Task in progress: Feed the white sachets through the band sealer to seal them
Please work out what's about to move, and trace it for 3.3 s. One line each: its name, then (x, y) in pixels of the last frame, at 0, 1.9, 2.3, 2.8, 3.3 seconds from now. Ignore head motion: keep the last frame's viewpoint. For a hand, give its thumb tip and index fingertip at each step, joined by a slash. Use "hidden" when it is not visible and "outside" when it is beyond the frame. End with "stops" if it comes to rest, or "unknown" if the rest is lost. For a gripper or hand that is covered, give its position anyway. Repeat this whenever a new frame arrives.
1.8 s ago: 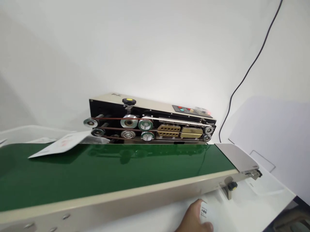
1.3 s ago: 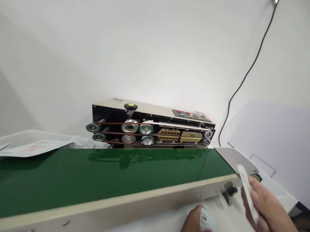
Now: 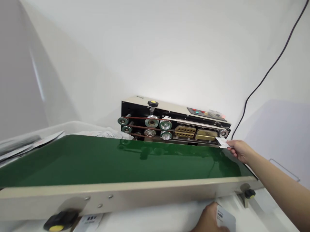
white printed sachet: (223, 142) (189, 144) stops
white printed sachet: (225, 219) (228, 230) outside (257, 154) (229, 143)
left hand: outside/(226, 217) outside/(230, 218) (231, 218)/(231, 217) (238, 223)/(230, 222) (239, 223)/(229, 220)
right hand: (227, 142)/(226, 144) outside outside (261, 158)/(259, 156) (232, 145)/(234, 145)

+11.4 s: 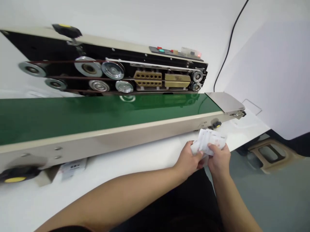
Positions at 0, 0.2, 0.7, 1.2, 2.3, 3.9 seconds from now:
stack of white sachets: (209, 142) (204, 140) (203, 143) (202, 142) (200, 142) (199, 146)
left hand: (207, 150)/(199, 144) (203, 146)/(196, 139) (204, 144)/(200, 142) (203, 140)/(199, 139) (199, 137)/(197, 138) (204, 144)/(201, 141)
right hand: (209, 143)/(215, 137) (204, 142)/(209, 136) (201, 146)/(203, 140) (204, 144)/(206, 135) (208, 142)/(209, 143) (202, 152)/(206, 158)

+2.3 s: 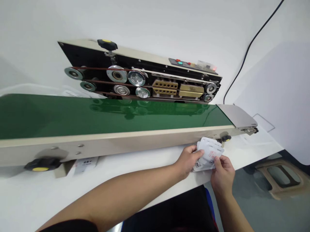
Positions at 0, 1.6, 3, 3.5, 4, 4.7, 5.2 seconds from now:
white printed sachet: hidden (205, 172) hidden (233, 92) (215, 94) (208, 94) (200, 95)
left hand: (207, 149)/(205, 150) (212, 158)/(208, 154) unknown
right hand: (216, 156)/(217, 156) (209, 165)/(213, 173) unknown

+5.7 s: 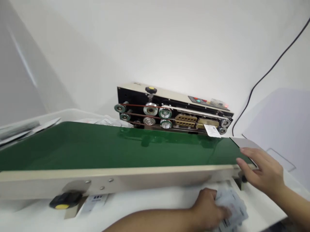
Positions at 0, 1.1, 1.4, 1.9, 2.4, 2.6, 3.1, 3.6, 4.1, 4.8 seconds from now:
stack of white sachets: (230, 209) (230, 211) (231, 212) (228, 211) (230, 210) (230, 210) (230, 203) (229, 200) (230, 202) (230, 209)
white printed sachet: hidden (236, 205) (242, 211) (249, 216) (307, 189) (269, 146) (236, 132) (229, 132) (221, 131) (194, 129)
left hand: (234, 215)/(230, 208) (237, 211)/(230, 205) (239, 210)/(231, 205) (238, 208)/(230, 203) (227, 207)/(229, 204) (229, 208)/(229, 204) (225, 210)/(229, 206) (225, 210)/(227, 206) (224, 211)/(229, 205) (229, 207)/(230, 204)
right hand: (239, 158)/(238, 152) (244, 207)/(247, 218) (250, 208)/(253, 218) (255, 209)/(258, 218) (307, 193)/outside (278, 155)/(278, 157) (245, 135)/(245, 139) (237, 135)/(236, 137) (228, 136)/(227, 137) (246, 203)/(248, 196)

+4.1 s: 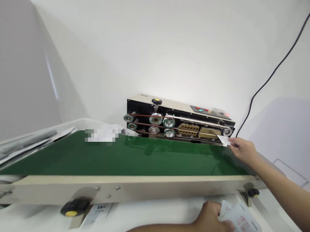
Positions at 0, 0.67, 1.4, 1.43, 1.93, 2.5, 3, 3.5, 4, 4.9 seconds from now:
stack of white sachets: (237, 218) (238, 227) outside outside outside (237, 222) (236, 217) (237, 226) outside outside
white printed sachet: (224, 140) (196, 138) (196, 138) (196, 138) (196, 138) (196, 138) (196, 138) (196, 138) (196, 138) hidden
white printed sachet: hidden (242, 223) (248, 230) (248, 231) (299, 207) (248, 144) (232, 143) (225, 141) (218, 140) (218, 140)
left hand: (231, 229)/(236, 223) (236, 225)/(237, 221) outside/(240, 226) outside/(240, 225) outside/(236, 226) outside/(235, 227) outside/(234, 226) unknown
right hand: (230, 145)/(231, 147) (254, 220)/(256, 212) (253, 215)/(263, 230) (253, 214)/(263, 230) (305, 207)/outside (253, 146)/(252, 149) (243, 146)/(240, 148) (231, 147)/(233, 149) (246, 171)/(247, 168) (256, 224)/outside

